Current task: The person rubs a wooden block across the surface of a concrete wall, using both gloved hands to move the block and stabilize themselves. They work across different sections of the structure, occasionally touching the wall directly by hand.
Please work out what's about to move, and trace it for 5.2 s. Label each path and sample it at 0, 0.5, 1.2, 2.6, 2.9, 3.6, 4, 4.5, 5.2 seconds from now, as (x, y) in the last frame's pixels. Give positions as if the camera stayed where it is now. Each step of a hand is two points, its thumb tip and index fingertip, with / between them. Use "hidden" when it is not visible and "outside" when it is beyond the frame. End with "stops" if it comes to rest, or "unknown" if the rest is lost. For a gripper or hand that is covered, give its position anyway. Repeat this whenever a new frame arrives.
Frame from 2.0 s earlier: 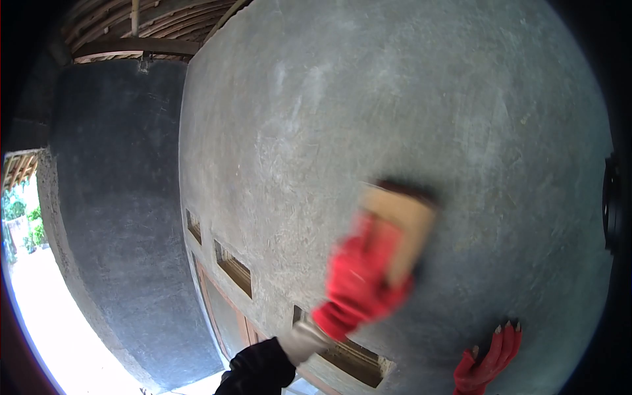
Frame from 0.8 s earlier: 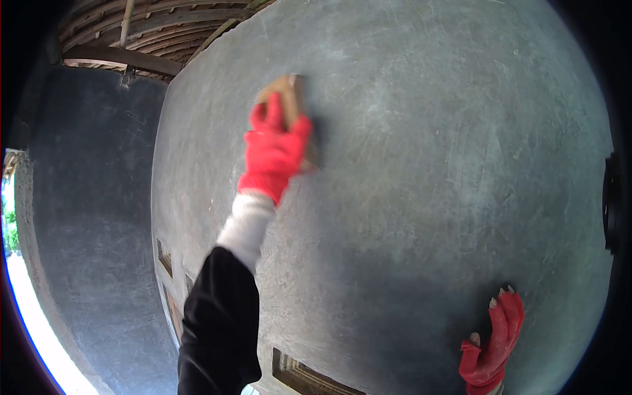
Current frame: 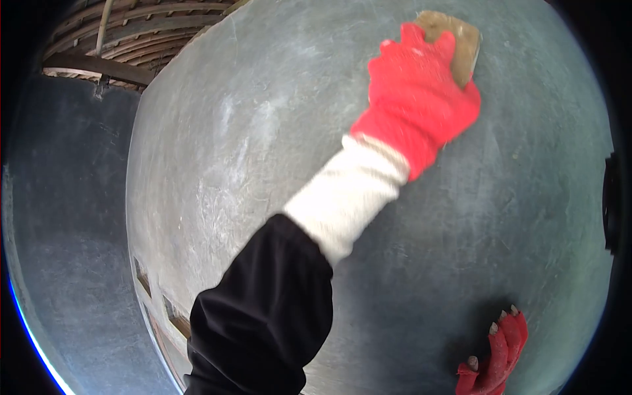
wooden block: (442, 64) (430, 9) hidden (324, 250) (221, 236) (304, 333) (340, 371) (349, 393) (327, 366)
left hand: (434, 57)/(403, 27) (426, 24)/(406, 0) outside (330, 293)/(314, 238) (253, 254)/(217, 224) (308, 367)/(289, 337) (326, 387)/(313, 364) outside/(336, 393) outside/(318, 380)
right hand: (473, 357)/(493, 321) (468, 359)/(485, 323) (471, 359)/(480, 327) (472, 353)/(493, 319) (487, 345)/(503, 310) unknown

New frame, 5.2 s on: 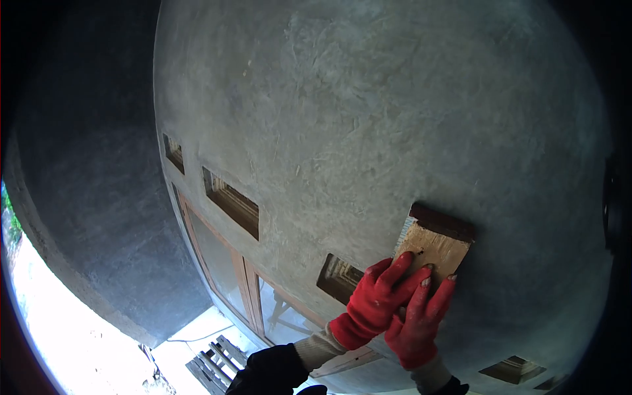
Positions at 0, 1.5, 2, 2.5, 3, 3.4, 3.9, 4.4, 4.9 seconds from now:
wooden block: (431, 251) hidden hidden hidden hidden (396, 117) (374, 183) (361, 226) (345, 239)
left hand: (413, 291)/(426, 267) (350, 235)/(339, 198) (353, 235)/(347, 201) (352, 224)/(356, 194) (352, 224)/(351, 192) (335, 214)/(325, 178) (296, 192)/(293, 161) (272, 192)/(274, 147) (255, 203)/(264, 151)
right hand: (394, 307)/(426, 276) (566, 106)/(574, 74) unknown

